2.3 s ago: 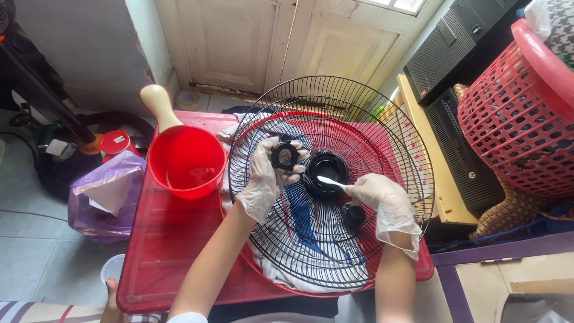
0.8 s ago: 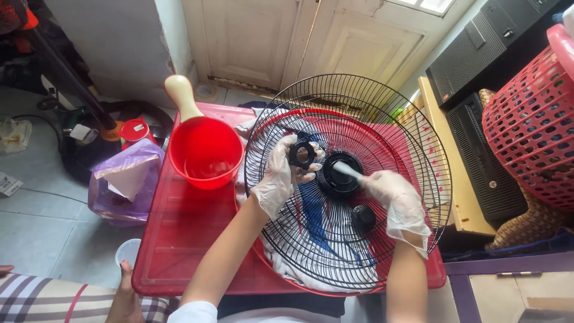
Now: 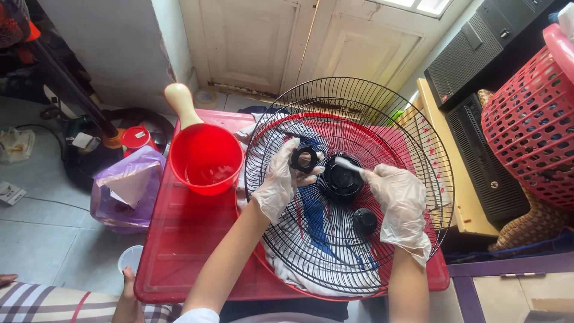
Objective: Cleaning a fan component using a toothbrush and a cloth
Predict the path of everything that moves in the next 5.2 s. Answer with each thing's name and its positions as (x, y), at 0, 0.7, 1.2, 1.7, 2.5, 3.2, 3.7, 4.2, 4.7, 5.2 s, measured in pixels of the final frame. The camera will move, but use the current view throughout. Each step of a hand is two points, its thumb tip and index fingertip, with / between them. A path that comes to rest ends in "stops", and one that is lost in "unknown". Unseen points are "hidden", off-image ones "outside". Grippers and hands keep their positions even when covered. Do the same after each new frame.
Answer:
black plastic ring nut: (304, 159) (300, 160) (295, 165) (297, 164) (298, 162) (302, 163) (300, 170) (312, 161) (311, 164) (314, 168)
white toothbrush: (354, 167) (325, 157) (312, 165) (315, 165) (323, 157) (321, 157) (313, 174) (332, 154) (340, 149) (336, 159)
left hand: (294, 138)/(305, 149) (294, 134)/(304, 138) (289, 133)/(304, 147) (293, 129)/(303, 144) (289, 135)/(308, 153) (290, 133)/(305, 151) (290, 136)/(314, 156) (301, 148)/(309, 151) (311, 160)/(320, 163) (309, 162)/(314, 158)
right hand: (364, 171)/(371, 185) (333, 170)/(336, 188) (323, 174)/(332, 197) (326, 174)/(332, 196) (332, 168)/(338, 189) (331, 168)/(347, 191) (324, 182)/(335, 197) (338, 165)/(348, 188) (344, 160)/(353, 180) (345, 165)/(354, 179)

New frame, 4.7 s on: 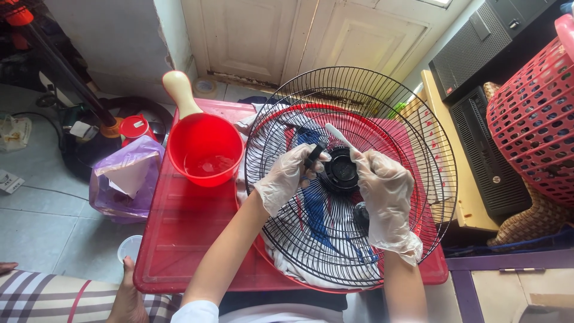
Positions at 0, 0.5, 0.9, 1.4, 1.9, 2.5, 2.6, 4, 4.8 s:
black plastic ring nut: (315, 156) (318, 160) (309, 154) (314, 156) (318, 158) (317, 153) (316, 153) (311, 172) (313, 171)
white toothbrush: (345, 142) (341, 151) (339, 154) (337, 153) (341, 153) (332, 160) (330, 160) (343, 160) (334, 175)
left hand: (314, 152)/(324, 156) (312, 154)/(318, 150) (313, 150)/(320, 152) (317, 147)/(321, 161) (323, 152)/(326, 163) (318, 149)/(322, 160) (319, 155)/(327, 161) (340, 174)/(335, 154) (338, 174)/(336, 154)
right hand: (350, 153)/(358, 173) (350, 158)/(360, 173) (350, 158)/(360, 176) (349, 161)/(358, 180) (355, 158)/(355, 176) (342, 168)/(349, 186) (339, 167)/(348, 186) (352, 166)/(371, 184) (343, 174)/(363, 189)

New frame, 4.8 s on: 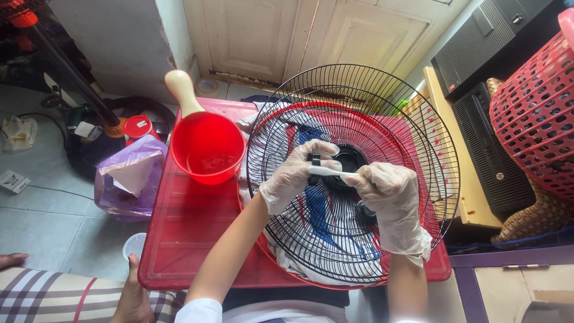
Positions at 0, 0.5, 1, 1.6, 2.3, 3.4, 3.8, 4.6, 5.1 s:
black plastic ring nut: (315, 169) (311, 170) (311, 165) (305, 163) (308, 161) (314, 162) (314, 170) (306, 161) (314, 167)
white toothbrush: (335, 173) (340, 162) (328, 178) (331, 173) (328, 170) (332, 171) (334, 167) (328, 182) (335, 167)
left hand: (339, 172)/(337, 152) (337, 165)/(333, 149) (337, 166)/(335, 145) (333, 161)/(331, 143) (335, 165)/(332, 146) (330, 168)/(333, 146) (331, 170)/(333, 147) (328, 156)/(329, 140) (331, 168)/(337, 153)
right hand: (344, 172)/(365, 187) (346, 170)/(367, 182) (339, 174)/(360, 187) (343, 173)/(361, 185) (338, 173)/(356, 183) (340, 173)/(356, 177) (341, 171)/(355, 178) (337, 180)/(351, 187) (341, 172)/(355, 181)

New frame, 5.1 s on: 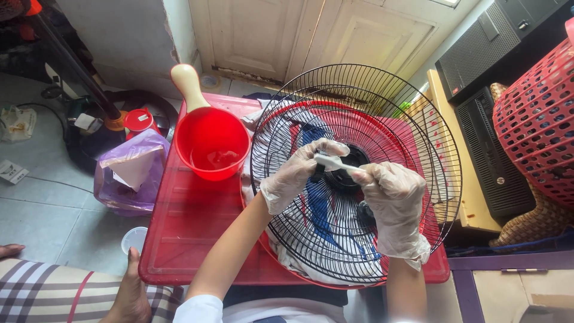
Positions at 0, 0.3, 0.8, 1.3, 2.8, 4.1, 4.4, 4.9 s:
white toothbrush: (341, 165) (339, 172) (342, 179) (342, 163) (332, 173) (342, 171) (339, 171) (332, 170)

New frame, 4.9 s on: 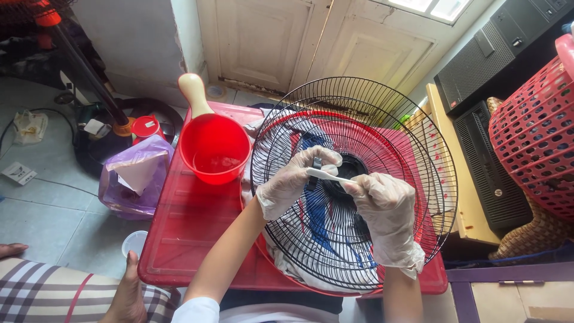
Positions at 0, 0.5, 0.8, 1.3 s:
white toothbrush: (333, 178) (336, 174) (331, 174) (330, 189)
left hand: (332, 172)/(337, 161) (309, 175)/(330, 158) (299, 180)/(322, 159) (299, 187)/(319, 166)

